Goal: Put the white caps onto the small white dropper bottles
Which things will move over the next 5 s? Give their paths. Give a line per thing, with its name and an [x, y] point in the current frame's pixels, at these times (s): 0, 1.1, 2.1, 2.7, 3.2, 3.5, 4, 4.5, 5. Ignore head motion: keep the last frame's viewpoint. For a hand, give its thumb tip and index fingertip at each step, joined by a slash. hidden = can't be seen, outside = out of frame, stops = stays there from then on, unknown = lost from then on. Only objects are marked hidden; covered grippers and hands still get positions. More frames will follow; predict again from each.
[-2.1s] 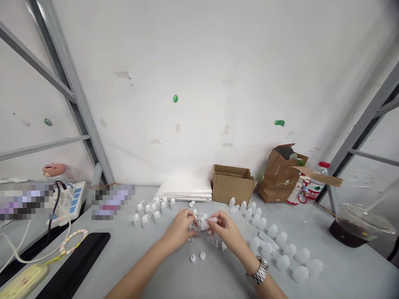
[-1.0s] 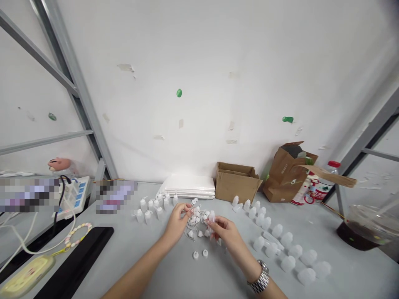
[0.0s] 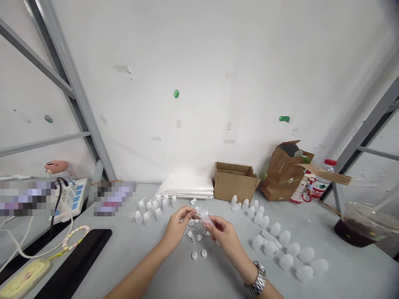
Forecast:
small white dropper bottle: [205, 218] [205, 220] [207, 218] [207, 219] [203, 222] stops
left hand: [195, 211]/[197, 215] [194, 209]/[197, 202] [197, 212]/[201, 205] [200, 217]/[205, 211] [199, 213]/[205, 213] [200, 215]/[206, 216] [198, 213]/[204, 216] [198, 215]/[205, 215] [200, 215]/[208, 218]
right hand: [204, 222]/[202, 221] [205, 219]/[203, 227] [207, 220]/[204, 219] [206, 222]/[204, 217] [201, 224]/[199, 230] [197, 228]/[200, 237] [199, 227]/[198, 231] [199, 227]/[200, 236] [200, 226]/[205, 235]

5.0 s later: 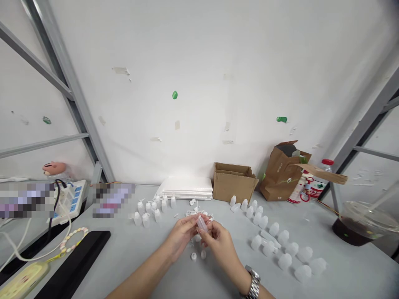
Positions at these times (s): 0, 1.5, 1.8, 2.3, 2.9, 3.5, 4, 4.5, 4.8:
small white dropper bottle: [202, 224] [202, 224] [200, 225] [202, 225] [200, 221] [202, 221] [202, 221] [210, 213] [215, 209]
left hand: [199, 215]/[207, 218] [199, 216]/[206, 218] [197, 215]/[206, 218] [199, 215]/[207, 216] [195, 212]/[203, 210] [195, 216]/[204, 209] [196, 217]/[206, 211] [197, 216]/[202, 212] [204, 238]/[207, 228]
right hand: [199, 227]/[205, 236] [200, 226]/[203, 238] [203, 223]/[198, 235] [205, 226]/[202, 231] [203, 223]/[199, 228] [206, 221]/[200, 232] [207, 219]/[201, 229] [214, 214]/[208, 220] [220, 209]/[212, 214]

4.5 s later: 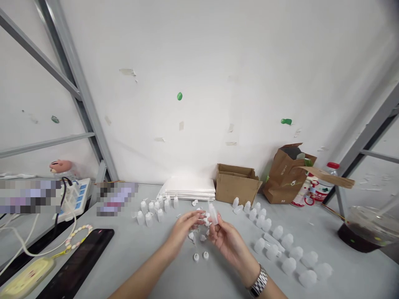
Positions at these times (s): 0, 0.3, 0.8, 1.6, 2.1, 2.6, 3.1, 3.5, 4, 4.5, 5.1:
small white dropper bottle: [213, 214] [219, 210] [211, 214] [203, 228] [203, 226] [203, 221] [202, 222] [202, 225] [202, 224] [205, 225] [201, 225]
white bottle cap: hidden hidden [205, 220] [199, 216] [197, 217] [199, 213] [198, 215] [198, 215] [199, 215] [200, 215] [195, 216]
left hand: [200, 216]/[205, 212] [207, 239]/[209, 230] [201, 221]/[204, 219] [199, 214]/[200, 215] [200, 216]/[200, 217] [199, 213]/[200, 211] [197, 213]/[198, 215] [198, 213]/[198, 215] [199, 213]/[201, 213] [201, 217]/[204, 211] [199, 215]/[201, 217]
right hand: [217, 215]/[211, 221] [223, 211]/[215, 215] [213, 219]/[209, 221] [203, 234]/[207, 235] [206, 232]/[205, 231] [206, 223]/[205, 227] [206, 223]/[204, 227] [208, 221]/[201, 235] [206, 223]/[201, 235] [207, 224]/[203, 233] [199, 231]/[202, 237]

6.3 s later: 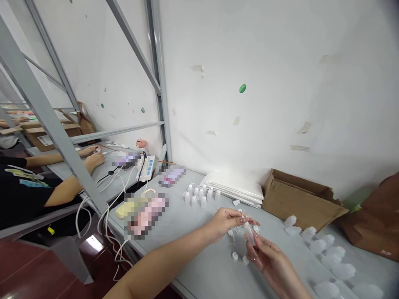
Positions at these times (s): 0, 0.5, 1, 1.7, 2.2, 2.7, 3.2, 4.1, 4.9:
small white dropper bottle: [249, 233] [245, 226] [245, 229] [246, 225] [246, 224] [245, 224] [244, 224] [246, 226] [254, 228]
left hand: [250, 220]/[255, 222] [241, 209]/[243, 209] [235, 205]/[236, 203] [240, 206]/[243, 211] [239, 205]/[242, 210] [238, 206]/[242, 211] [239, 206]/[241, 211] [243, 211]/[246, 217] [241, 205]/[247, 214]
right hand: [254, 234]/[251, 244] [252, 230]/[246, 239] [254, 231]/[245, 240] [255, 230]/[251, 241] [254, 230]/[251, 242] [255, 230]/[252, 243] [254, 230]/[251, 242] [253, 231]/[250, 242] [260, 235]/[257, 231]

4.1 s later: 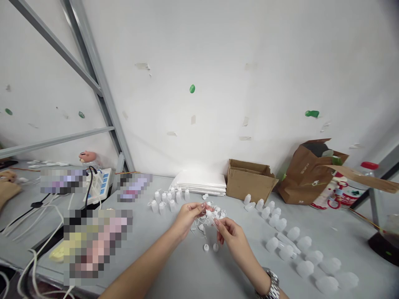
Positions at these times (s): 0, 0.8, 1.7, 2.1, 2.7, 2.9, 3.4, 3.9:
small white dropper bottle: [211, 217] [218, 216] [211, 218] [136, 193] [151, 198] [151, 198] [157, 196] [157, 196]
white bottle cap: [207, 210] [211, 209] [210, 216] [136, 190] [151, 195] [151, 194] [157, 192] [157, 192]
left hand: [206, 204]/[211, 208] [203, 199]/[210, 206] [217, 223]/[218, 217] [143, 192]/[143, 188] [154, 202]/[155, 197] [153, 203]/[154, 197] [143, 196]/[144, 187] [207, 205]/[208, 198]
right hand: [215, 219]/[216, 230] [222, 221]/[220, 218] [212, 230]/[213, 220] [210, 230]/[213, 217] [210, 229]/[211, 218] [210, 229]/[211, 218] [212, 232]/[211, 224] [267, 244]/[266, 237]

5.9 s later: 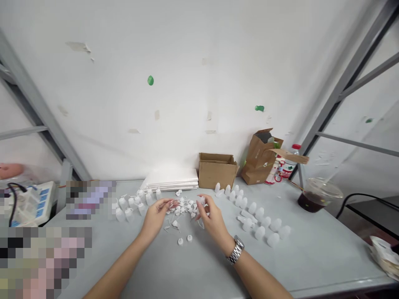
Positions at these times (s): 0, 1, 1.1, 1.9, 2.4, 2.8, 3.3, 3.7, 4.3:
small white dropper bottle: [205, 208] [184, 214] [182, 214] [182, 216] [185, 214] [183, 214] [184, 214] stops
left hand: [172, 200]/[174, 201] [180, 203]/[185, 206] [178, 203]/[184, 206] [181, 206]/[188, 206] [181, 205]/[187, 205] [181, 205]/[191, 208] [179, 208]/[190, 201] [180, 209]/[190, 201] [181, 209]/[192, 203]
right hand: [199, 203]/[197, 198] [183, 221]/[181, 213] [182, 223]/[179, 213] [184, 216]/[182, 231] [184, 219]/[189, 228] [186, 214]/[187, 229] [184, 216]/[187, 226] [188, 219]/[188, 222] [190, 219]/[189, 224]

